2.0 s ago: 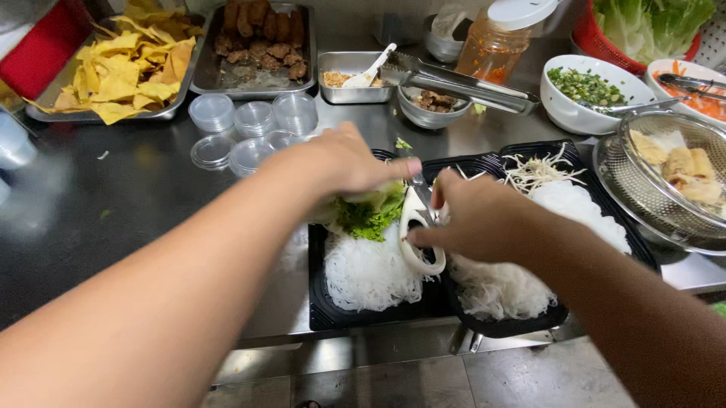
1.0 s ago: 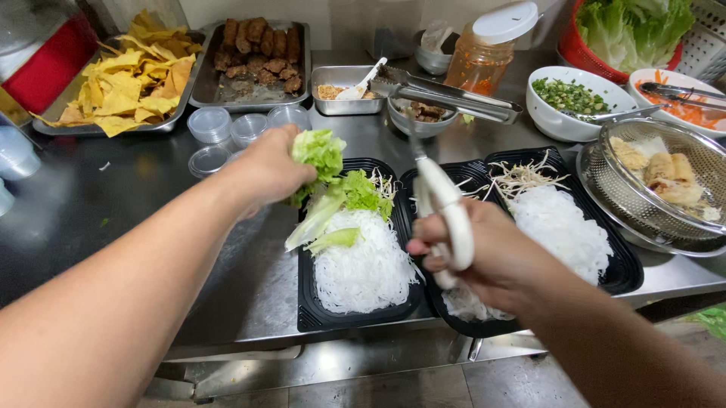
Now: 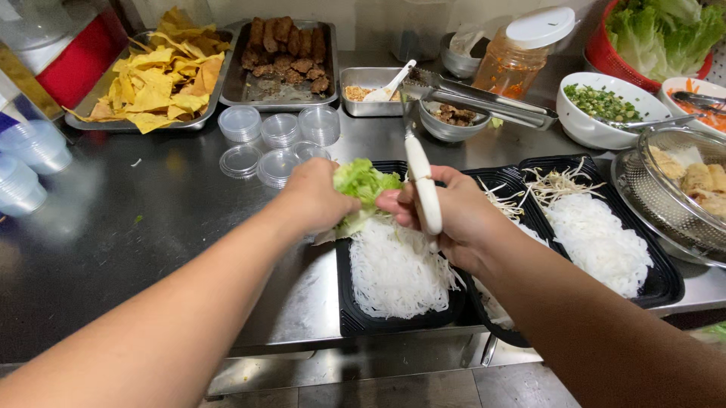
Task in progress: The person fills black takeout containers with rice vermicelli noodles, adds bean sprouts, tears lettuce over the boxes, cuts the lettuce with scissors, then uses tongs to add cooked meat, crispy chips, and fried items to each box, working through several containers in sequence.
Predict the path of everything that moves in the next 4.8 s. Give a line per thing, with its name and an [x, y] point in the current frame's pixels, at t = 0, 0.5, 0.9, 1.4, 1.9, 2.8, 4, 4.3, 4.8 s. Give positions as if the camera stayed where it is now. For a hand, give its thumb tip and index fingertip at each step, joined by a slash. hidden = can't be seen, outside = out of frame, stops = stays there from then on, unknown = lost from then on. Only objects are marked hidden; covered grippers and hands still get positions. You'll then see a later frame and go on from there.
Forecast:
white-handled kitchen scissors: [419, 164] [405, 185] [395, 177] [405, 181] [543, 152] [522, 239] [564, 248] [536, 248] [574, 246]
bunch of green lettuce leaves: [356, 188] [360, 190] [362, 196] [373, 204] [460, 149] [437, 191] [439, 167] [445, 186] [446, 136]
left hand: [356, 211]/[340, 187] [359, 207]/[343, 183] [365, 233]/[345, 198] [365, 243]/[351, 207] [428, 162]/[433, 137] [413, 201]/[416, 185] [449, 185]/[443, 187] [461, 200]/[455, 210] [439, 171]/[425, 166]
right hand: [403, 194]/[409, 182] [391, 215]/[416, 185] [393, 207]/[415, 180] [403, 194]/[415, 181] [535, 138]/[517, 156] [512, 195]/[493, 242] [586, 213]/[528, 273] [532, 234]/[512, 272] [639, 201]/[556, 264]

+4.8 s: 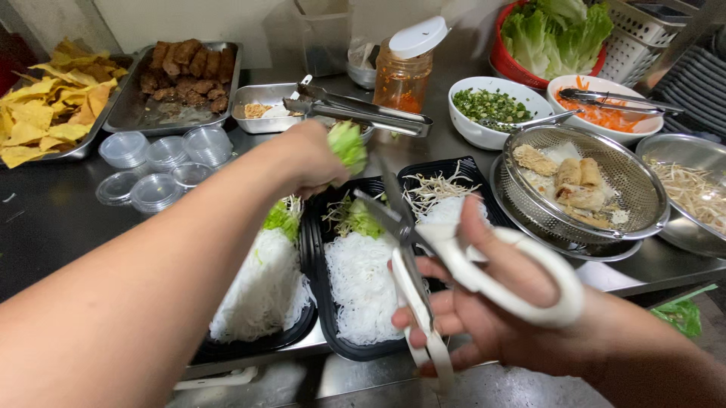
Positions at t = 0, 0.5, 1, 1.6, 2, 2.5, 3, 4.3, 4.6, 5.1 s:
white-handled kitchen scissors: [422, 249] [472, 229] [479, 247] [481, 231] [481, 236] [476, 247] [474, 232] [494, 247] [481, 229] [477, 243]
bunch of green lettuce leaves: [345, 147] [445, 180] [443, 191] [440, 195] [441, 189] [438, 193] [427, 172] [413, 176] [413, 164] [418, 184]
left hand: [341, 182]/[330, 177] [428, 188]/[428, 179] [420, 193]/[419, 182] [420, 192]/[428, 171] [424, 192]/[421, 183] [409, 209]/[414, 186] [410, 188]/[410, 175] [405, 189]/[403, 191] [418, 174]/[418, 178] [426, 195]/[417, 205]
right hand: [471, 201]/[411, 268] [494, 174]/[453, 243] [472, 207]/[453, 251] [481, 194]/[467, 251] [480, 192]/[467, 253] [460, 209]/[452, 254] [484, 182]/[453, 250] [486, 193]/[460, 252] [489, 182]/[461, 247] [460, 212]/[452, 253]

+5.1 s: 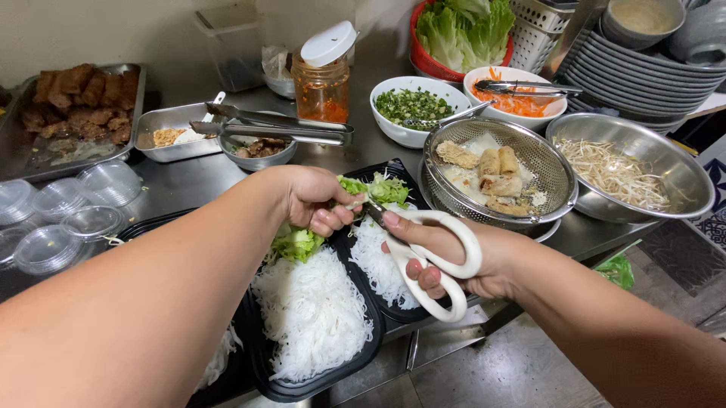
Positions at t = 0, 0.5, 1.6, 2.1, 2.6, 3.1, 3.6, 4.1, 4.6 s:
white-handled kitchen scissors: [406, 240] [408, 218] [345, 261] [316, 260] [305, 280] [193, 272] [186, 273] [223, 221] [278, 179]
bunch of green lettuce leaves: [352, 188] [303, 147] [280, 232] [277, 211] [236, 212] [190, 213] [199, 220] hidden hidden
left hand: [362, 198]/[354, 209] [314, 156]/[303, 162] [289, 242]/[289, 249] [262, 232]/[263, 229] [275, 252]/[272, 231] [175, 239]/[171, 225] [181, 243]/[179, 236] [167, 246]/[159, 223] [188, 220]/[183, 213]
right hand: [385, 213]/[385, 254] [414, 168]/[391, 239] [329, 271]/[354, 289] [322, 228]/[335, 298] [276, 254]/[303, 291] [158, 230]/[221, 299] [151, 248]/[201, 288] [223, 188]/[244, 232] [303, 187]/[283, 160]

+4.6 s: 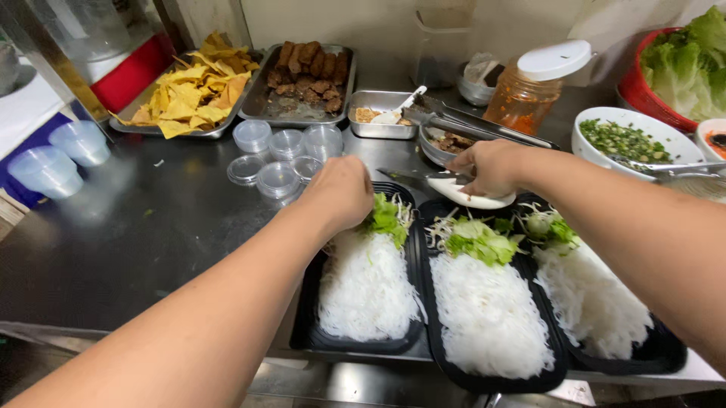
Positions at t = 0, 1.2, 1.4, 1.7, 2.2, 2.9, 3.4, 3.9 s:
white-handled kitchen scissors: [448, 185] [388, 170] stops
black takeout container with noodles: [590, 286] [590, 286] [590, 286] [590, 286] [590, 286] [590, 286] [590, 286] [601, 298]
left hand: [367, 199]/[364, 191] [265, 208]/[257, 204] [311, 208]/[301, 195] [357, 205]/[356, 195] [343, 250]/[340, 219] [422, 217]/[413, 203] [457, 238]/[469, 229] [454, 237]/[473, 227]
right hand: [465, 198]/[450, 166] [423, 193]/[422, 180] [386, 213]/[384, 200] [417, 188]/[418, 179] [454, 181]/[450, 172] [532, 257]/[546, 245] [565, 246]/[564, 229] [692, 374]/[708, 353]

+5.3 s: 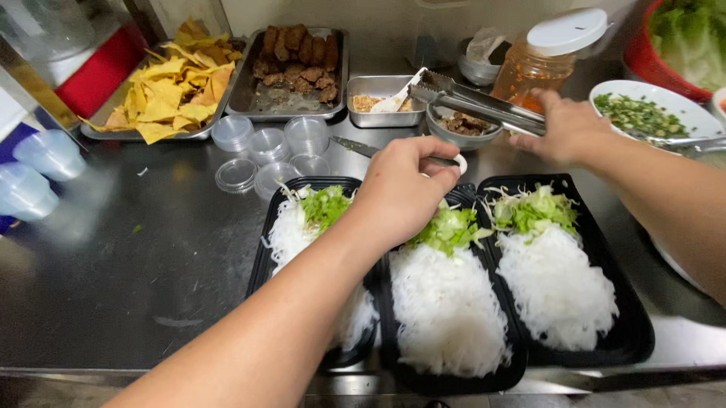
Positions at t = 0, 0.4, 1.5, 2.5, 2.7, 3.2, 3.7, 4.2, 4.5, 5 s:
metal serving tongs: [482, 105] [420, 72] [412, 108] [553, 105] [550, 101] [387, 98] [307, 161] [358, 251] [331, 255] [344, 292]
small grey bowl: [463, 126] [463, 126] [463, 126] [505, 111] [507, 106] [315, 102] [257, 124] [296, 174] [289, 201] [277, 218]
portion of cooked meat pieces: [465, 124] hidden hidden [506, 122] [506, 116] [329, 112] [274, 139] [293, 193] [288, 220] [302, 267]
left hand: [454, 173]/[452, 155] [435, 92]/[441, 115] [444, 88]/[451, 120] [484, 123]/[485, 127] [485, 114]/[488, 121] [289, 100]/[315, 110] [213, 93]/[265, 108] [238, 140]/[274, 138] [228, 160]/[263, 158] [272, 193]/[253, 172]
right hand: [514, 144]/[542, 91] [462, 143]/[471, 125] [447, 128]/[434, 145] [577, 131]/[566, 151] [589, 116]/[569, 134] [456, 118]/[448, 135] [421, 184]/[451, 202] [429, 244]/[473, 262] [372, 282]/[399, 242] [393, 323]/[398, 266]

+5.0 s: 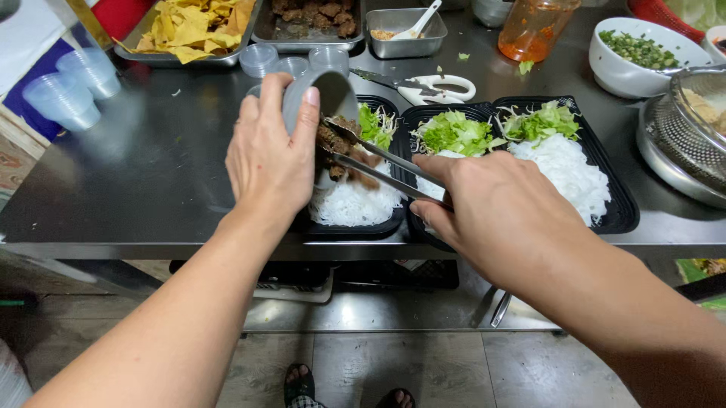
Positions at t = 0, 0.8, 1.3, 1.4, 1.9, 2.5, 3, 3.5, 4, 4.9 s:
metal serving tongs: [386, 168] [436, 206] [447, 153] [444, 142] [438, 159] [550, 75] [651, 80] [519, 52] [451, 17] [451, 17]
small grey bowl: [318, 116] [278, 115] [278, 113] [282, 114] [283, 115] [311, 58] [477, 73] [500, 73] [500, 73] hidden
portion of cooked meat pieces: [346, 151] [363, 164] [362, 171] stops
yellow crispy chip: hidden hidden hidden hidden hidden hidden hidden hidden [231, 49] [378, 63]
left hand: [311, 96]/[287, 85] [251, 79]/[241, 87] [246, 78]/[243, 91] [247, 81]/[245, 93] [240, 82]/[247, 100] [250, 35]/[286, 58] [447, 52]/[458, 63] [468, 46]/[459, 50] [196, 39]/[190, 44] [279, 41]/[254, 43]
right hand: [421, 210]/[424, 166] [473, 243]/[476, 200] [490, 198]/[498, 184] [463, 176]/[475, 175] [476, 189]/[488, 190] [568, 76]/[536, 105] [630, 94]/[598, 122] [531, 82]/[573, 84] [266, 55]/[279, 29] [417, 75]/[417, 77]

